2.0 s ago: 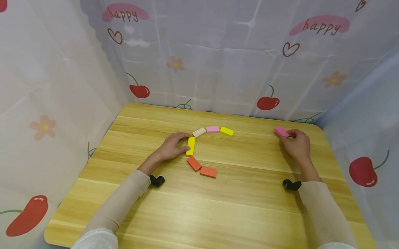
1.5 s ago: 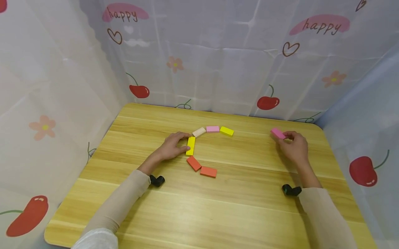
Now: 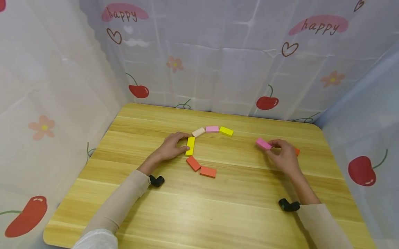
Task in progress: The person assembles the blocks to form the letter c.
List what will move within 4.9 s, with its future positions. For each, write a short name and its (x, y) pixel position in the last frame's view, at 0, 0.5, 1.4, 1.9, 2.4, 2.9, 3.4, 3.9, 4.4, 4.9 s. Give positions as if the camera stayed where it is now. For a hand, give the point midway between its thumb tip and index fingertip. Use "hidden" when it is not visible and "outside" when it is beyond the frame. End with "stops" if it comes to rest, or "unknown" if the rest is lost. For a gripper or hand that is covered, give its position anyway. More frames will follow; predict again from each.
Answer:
bright pink rectangular block: (263, 144) (262, 147) (244, 159) (236, 165) (230, 169) (228, 173) stops
right hand: (270, 147) (268, 150) (250, 161) (242, 167) (236, 171) (233, 173) (232, 173) (230, 173) (232, 171) (253, 155)

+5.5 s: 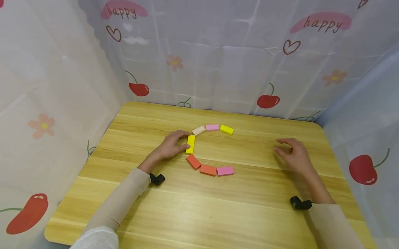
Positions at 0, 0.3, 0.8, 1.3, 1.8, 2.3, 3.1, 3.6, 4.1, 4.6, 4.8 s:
small orange cube block: (295, 150) (295, 150) (297, 150) (298, 149) (297, 149) (296, 150) (287, 150) (279, 152) (271, 155) (266, 157) (262, 159)
right hand: (277, 145) (286, 144) (297, 147) (298, 148) (300, 150) (299, 150) (289, 150) (282, 152) (274, 155) (268, 157) (265, 158)

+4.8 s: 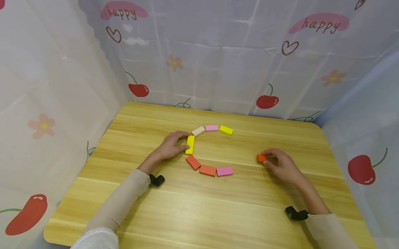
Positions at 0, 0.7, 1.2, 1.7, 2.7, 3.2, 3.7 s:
small orange cube block: (261, 158) (253, 162) (249, 161) (248, 161) (240, 165) stops
right hand: (265, 158) (256, 161) (253, 161) (251, 162) (243, 166) (239, 166) (238, 167)

